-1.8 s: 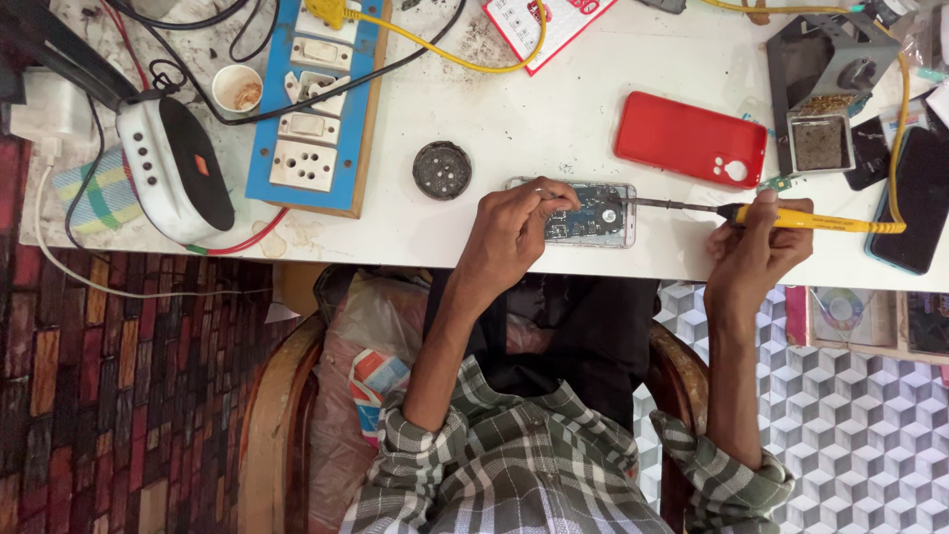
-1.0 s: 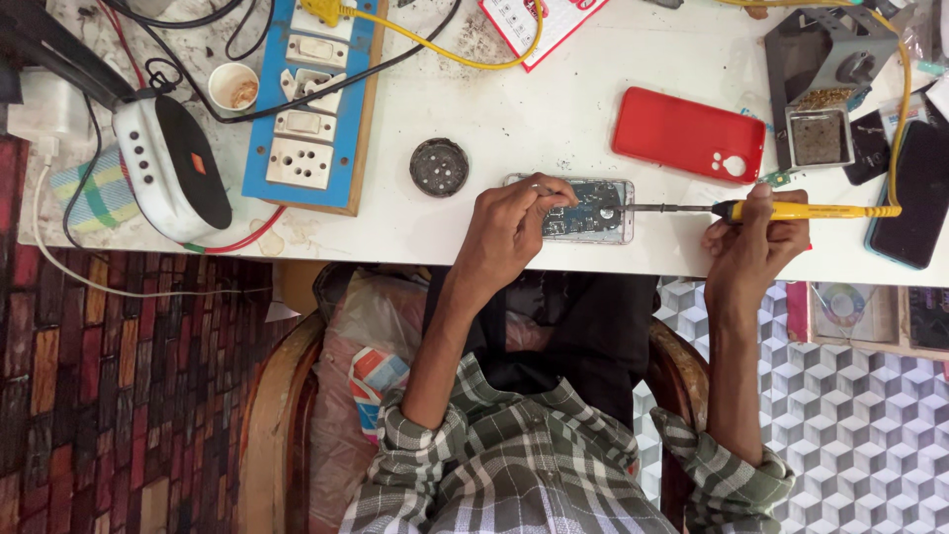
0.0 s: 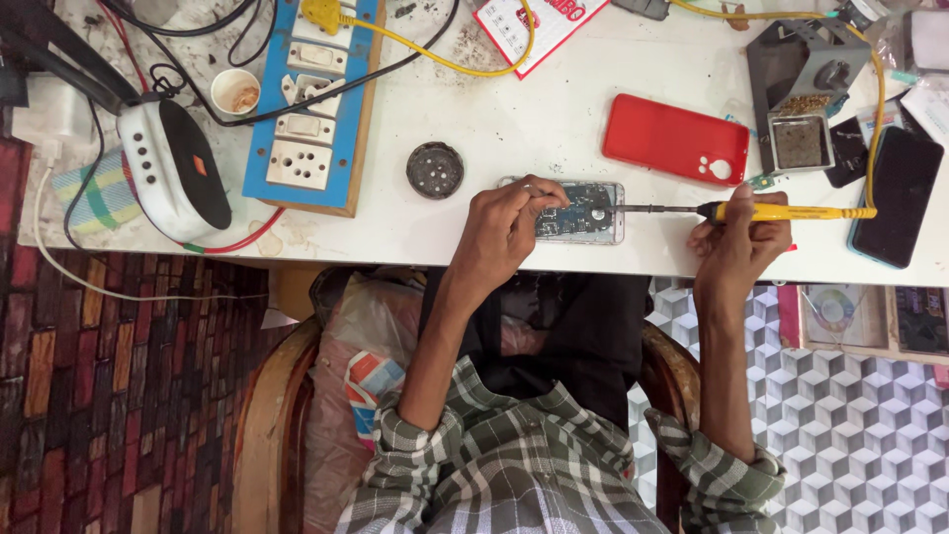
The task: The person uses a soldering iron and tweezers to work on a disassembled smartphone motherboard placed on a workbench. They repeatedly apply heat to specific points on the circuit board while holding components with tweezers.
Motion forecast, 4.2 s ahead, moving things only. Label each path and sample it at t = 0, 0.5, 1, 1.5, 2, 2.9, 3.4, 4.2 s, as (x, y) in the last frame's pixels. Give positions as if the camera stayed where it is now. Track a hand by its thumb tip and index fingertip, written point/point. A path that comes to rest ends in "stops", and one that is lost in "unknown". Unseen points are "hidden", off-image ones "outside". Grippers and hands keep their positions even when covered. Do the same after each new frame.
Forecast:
right hand: (748, 188)/(740, 209) (749, 185)/(739, 208) (746, 186)/(739, 206) (744, 187)/(740, 209) (743, 186)/(742, 207) (753, 193)/(750, 216) (758, 201)/(754, 221) (758, 203)/(753, 227)

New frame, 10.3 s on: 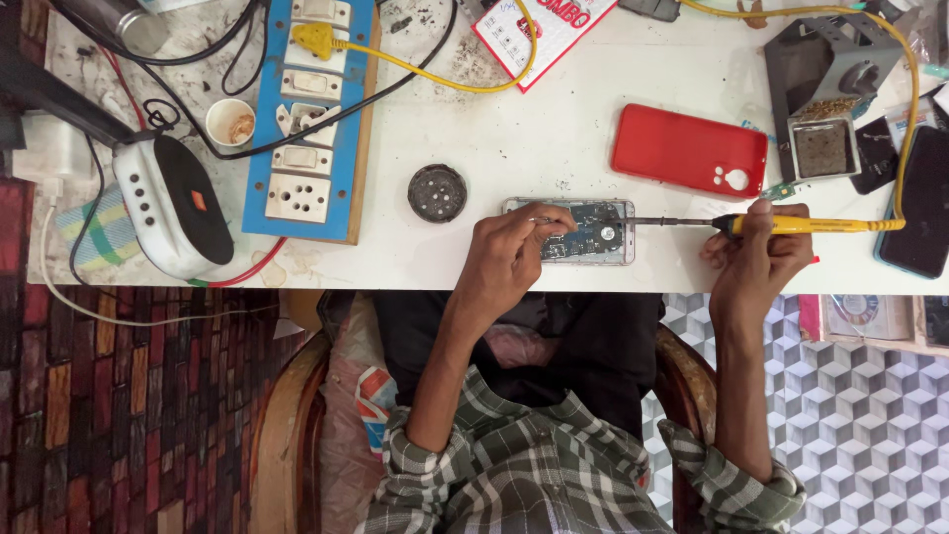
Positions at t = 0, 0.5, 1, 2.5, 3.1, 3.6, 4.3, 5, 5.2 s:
yellow soldering iron: (774, 224) (775, 226) (777, 236) (800, 254) (815, 240) (795, 224) (797, 232) (788, 232) (786, 230)
thin metal tweezers: (544, 221) (546, 220) (547, 225) (528, 241) (543, 232) (540, 237) (549, 227) (533, 222) (534, 223)
left hand: (541, 226)/(565, 221) (538, 226)/(563, 222) (541, 228)/(560, 229) (524, 243)/(557, 239) (538, 238)/(559, 236) (535, 236)/(568, 225) (538, 235)/(565, 216) (534, 223)/(558, 220) (534, 223)/(557, 221)
right hand: (768, 202)/(758, 223) (769, 206)/(766, 219) (771, 213)/(764, 229) (800, 247)/(784, 245) (814, 227)/(797, 243) (791, 207)/(770, 217) (793, 215)/(777, 220) (785, 214)/(771, 224) (781, 212)/(769, 221)

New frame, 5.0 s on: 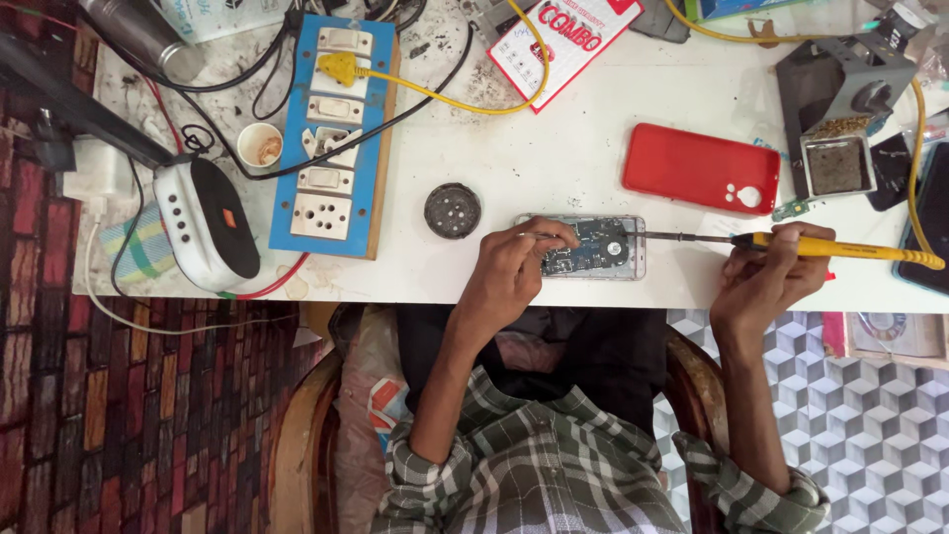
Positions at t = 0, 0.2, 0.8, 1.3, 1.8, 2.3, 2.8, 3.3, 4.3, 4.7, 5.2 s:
thin metal tweezers: (540, 236) (541, 237) (541, 237) (542, 240) (544, 241) (543, 241) (542, 239) (540, 239) (542, 235) (559, 233) (552, 219)
left hand: (541, 237)/(563, 234) (540, 237)/(563, 235) (539, 244)/(563, 240) (538, 243)/(561, 240) (539, 245)/(565, 239) (538, 244)/(564, 243) (535, 243)/(563, 240) (538, 239)/(563, 235) (536, 241)/(563, 236) (563, 253)/(569, 239) (551, 231)/(569, 220)
right hand: (795, 228)/(782, 238) (791, 226)/(780, 235) (795, 232)/(782, 242) (788, 229)/(780, 238) (777, 237)/(771, 242) (794, 237)/(782, 245) (784, 231)/(771, 240) (780, 230)/(770, 242) stops

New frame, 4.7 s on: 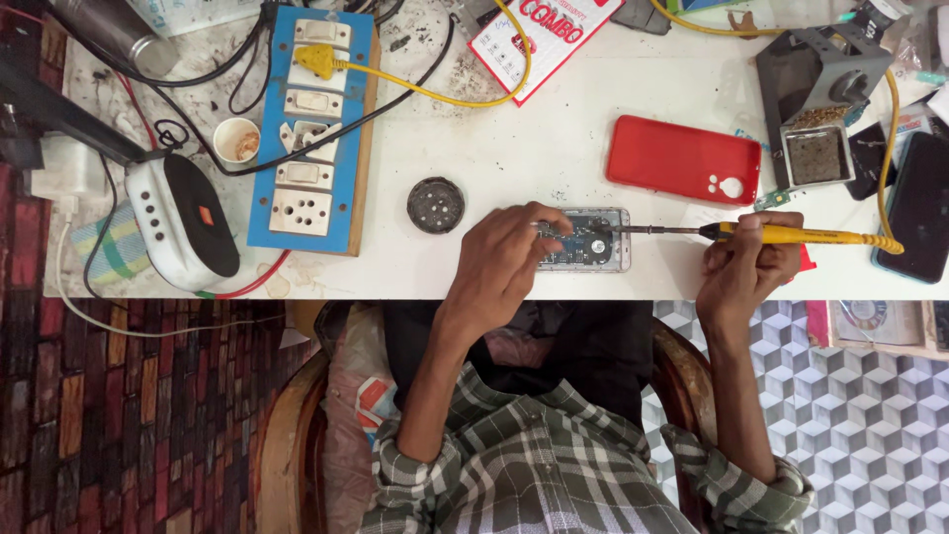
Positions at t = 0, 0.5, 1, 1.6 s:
left hand: (548, 244)/(554, 230) (536, 222)/(553, 211) (540, 233)/(567, 216) (532, 233)/(550, 227)

